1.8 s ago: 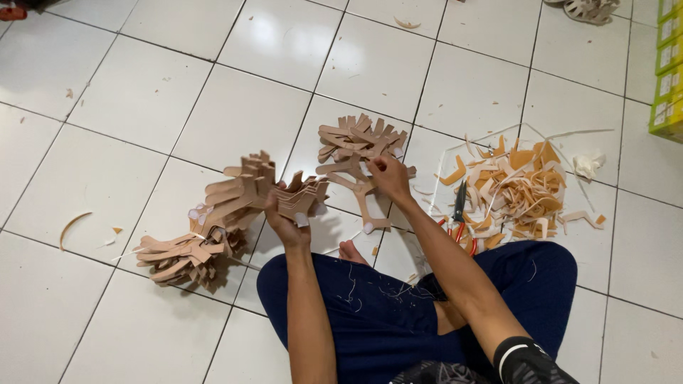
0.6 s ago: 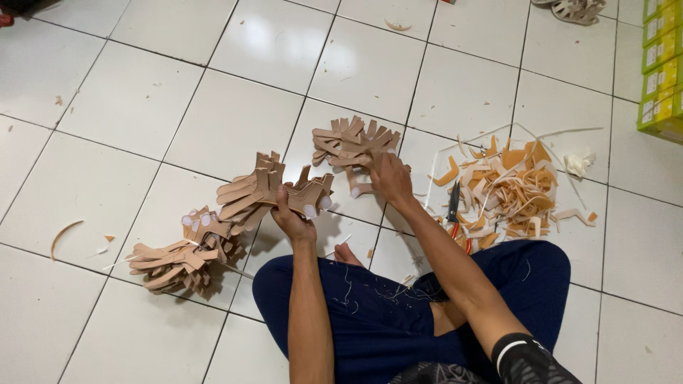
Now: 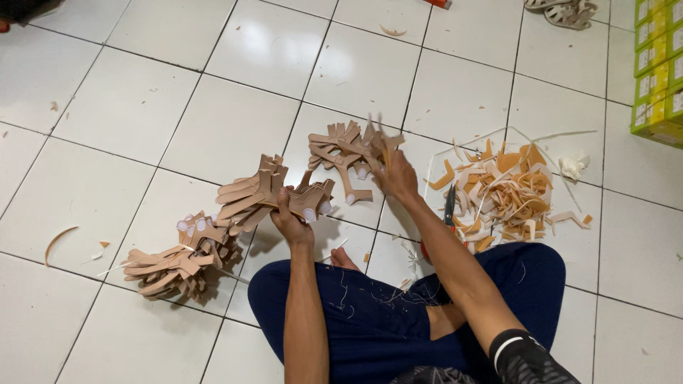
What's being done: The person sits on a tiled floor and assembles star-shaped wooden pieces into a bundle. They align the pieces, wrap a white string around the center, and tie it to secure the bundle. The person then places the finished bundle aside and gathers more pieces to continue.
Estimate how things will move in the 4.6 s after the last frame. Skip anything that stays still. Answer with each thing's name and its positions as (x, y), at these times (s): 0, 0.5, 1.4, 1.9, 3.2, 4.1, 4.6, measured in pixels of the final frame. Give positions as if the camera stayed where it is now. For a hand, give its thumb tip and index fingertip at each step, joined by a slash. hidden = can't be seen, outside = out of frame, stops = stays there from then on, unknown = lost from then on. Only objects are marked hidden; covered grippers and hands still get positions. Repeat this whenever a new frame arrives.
bunch of tan star-shaped pieces: (270, 196) (271, 196) (262, 203) (265, 200) (274, 195) (346, 189) (361, 188)
bunch of tan star-shaped pieces: (357, 151) (353, 148) (354, 154) (363, 167) (365, 156) hidden hidden
left hand: (281, 191)/(286, 189) (282, 192)/(285, 188) (271, 196)/(275, 193) (273, 194)/(276, 194) (294, 188)/(292, 186) (364, 207)/(350, 199) (367, 199)/(363, 201)
right hand: (371, 167)/(393, 158) (345, 171)/(361, 161) (349, 175)/(358, 165) (386, 184)/(397, 183) (367, 180)/(379, 173) (355, 226)/(359, 222) (358, 214)/(365, 214)

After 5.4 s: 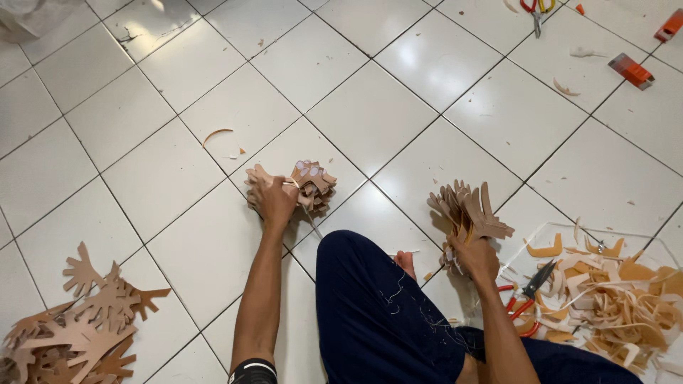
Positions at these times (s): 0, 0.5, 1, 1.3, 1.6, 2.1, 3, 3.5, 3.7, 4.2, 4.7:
bunch of tan star-shaped pieces: (466, 217) (512, 239) (523, 187) (506, 205) (477, 219) (492, 234) stops
stack of tan star-shaped pieces: (291, 189) (413, 206) (415, 200) (416, 199) (416, 197) (412, 195) (409, 194) (411, 194) (410, 197) (425, 202) (423, 201)
left hand: (295, 185)/(281, 169) (419, 187)/(423, 152) (405, 218)/(382, 202) (410, 218)/(392, 204) (408, 213)/(398, 214) (409, 210)/(391, 206) (390, 198)/(385, 192) (386, 201)/(382, 199) (382, 207)/(377, 211) (400, 216)/(401, 222) (397, 208)/(390, 212)
right hand: (448, 236)/(464, 248) (498, 247)/(496, 248) (490, 217)/(496, 215) (476, 220)/(478, 233) (447, 239)/(464, 247) (467, 244)/(468, 251) stops

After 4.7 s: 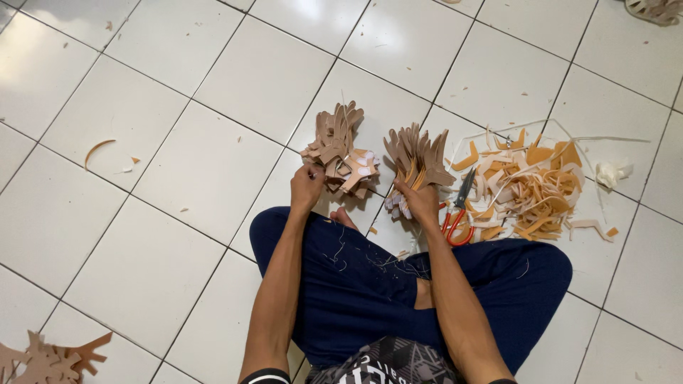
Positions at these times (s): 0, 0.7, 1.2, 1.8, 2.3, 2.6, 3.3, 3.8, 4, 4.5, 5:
bunch of tan star-shaped pieces: (415, 163) (416, 163) (416, 165) (413, 165) (473, 116) (355, 112) (331, 150) (336, 147) (334, 146) (336, 141) (350, 141)
white string: hidden hidden hidden hidden hidden hidden hidden (343, 131) (341, 131) (349, 125) (361, 134)
left hand: (323, 168)/(318, 173) (322, 175)/(317, 181) (327, 175)/(322, 178) (344, 182)/(340, 163) (350, 175)/(342, 185) (357, 187)/(348, 188) (343, 179)/(344, 173) (345, 168)/(343, 162) (344, 169)/(341, 166) (352, 159)/(352, 151) (369, 130)/(361, 118)
right hand: (396, 182)/(403, 186) (396, 182)/(402, 192) (395, 183)/(403, 186) (395, 184)/(403, 188) (437, 147)/(433, 142) (359, 163)/(366, 148) (348, 181)/(354, 161) (351, 118)/(357, 128) (346, 124)/(353, 134) (359, 138)/(362, 139) (364, 144)/(362, 144)

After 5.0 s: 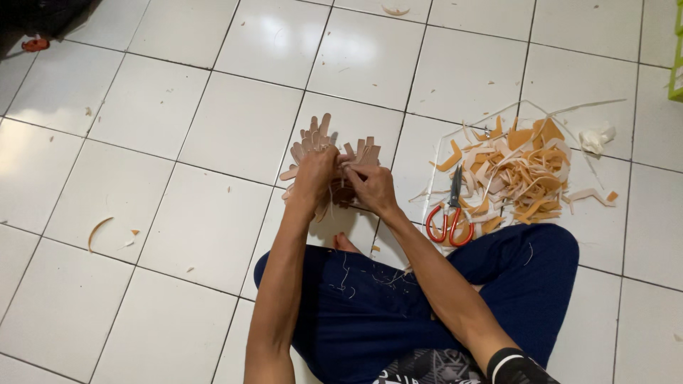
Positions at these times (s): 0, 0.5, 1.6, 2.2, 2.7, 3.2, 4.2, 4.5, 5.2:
bunch of tan star-shaped pieces: (333, 169) (337, 173) (328, 164) (330, 162) (336, 169) (382, 195) (387, 195) stops
white string: (341, 160) (346, 142) (344, 152) (349, 153) (358, 162) (383, 197) (390, 210) stops
left hand: (348, 154)/(339, 144) (320, 118)/(313, 112) (340, 155)/(341, 153) (342, 154)/(342, 154) (346, 170)/(355, 159) (377, 199)/(379, 191) (398, 226)/(384, 204) (398, 230)/(378, 218) (394, 228)/(379, 215)
right hand: (347, 169)/(345, 169) (348, 168)/(347, 172) (336, 187)/(343, 175) (367, 214)/(380, 206) (366, 165)/(362, 168) (394, 201)/(387, 196) (397, 207)/(394, 206) stops

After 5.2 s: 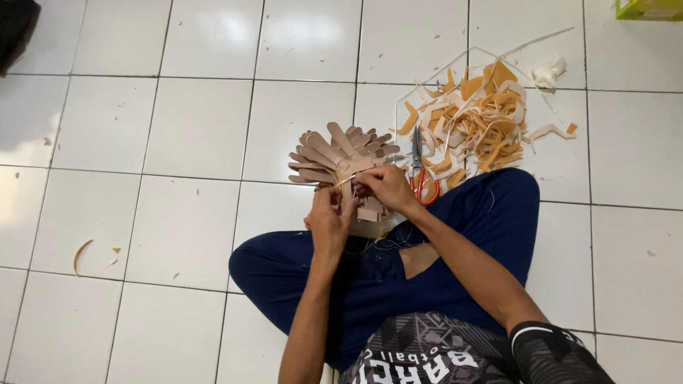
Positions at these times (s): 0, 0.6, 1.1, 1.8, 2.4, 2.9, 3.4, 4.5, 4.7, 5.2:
bunch of tan star-shaped pieces: (346, 167) (344, 167) (345, 159) (347, 155) (347, 156) (346, 156) (347, 155) (346, 152) (343, 153) (339, 149)
white string: (346, 180) (350, 179) (355, 174) (361, 164) (365, 163) (367, 169) (371, 163) (374, 153) stops
left hand: (355, 198)/(339, 189) (349, 187)/(345, 178) (359, 183)/(355, 176) (358, 174)/(360, 161) (359, 183)/(357, 174) (363, 183)/(367, 176) (361, 160)/(364, 158) (373, 161)/(373, 156) (373, 174)/(373, 162) (366, 155)/(365, 152)
right hand: (359, 176)/(354, 182) (358, 181)/(356, 177) (361, 174)/(361, 173) (363, 167)/(357, 174) (370, 168)/(367, 166) (372, 170)/(370, 169) (376, 167)/(379, 176) (379, 157)/(374, 164) (375, 162)/(371, 164) (373, 160)/(371, 158)

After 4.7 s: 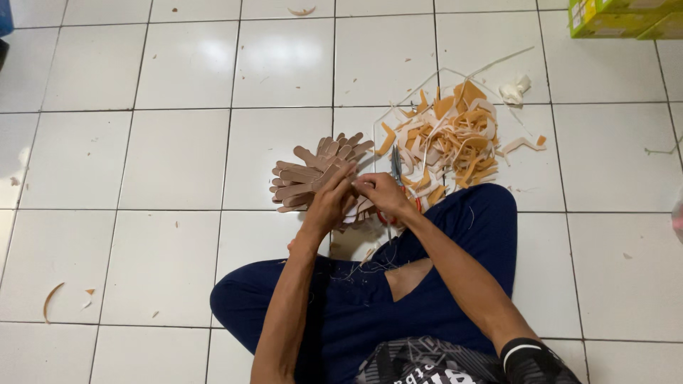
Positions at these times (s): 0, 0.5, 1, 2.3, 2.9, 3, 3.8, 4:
white string: (353, 180) (350, 177) (348, 179) (344, 174) (343, 179) (344, 181) (334, 197) (334, 190)
left hand: (354, 198)/(353, 186) (347, 178)/(346, 174) (346, 179)/(348, 175) (340, 174)/(344, 175) (346, 194)/(341, 178) (336, 192)/(339, 180) (326, 204)/(322, 198) (328, 197)/(326, 199)
right hand: (355, 184)/(352, 186) (353, 182)/(352, 180) (353, 180)/(346, 182) (347, 182)/(344, 175) (348, 184)/(344, 183) (350, 182)/(349, 181) (342, 191)/(338, 185) (341, 193)/(339, 188)

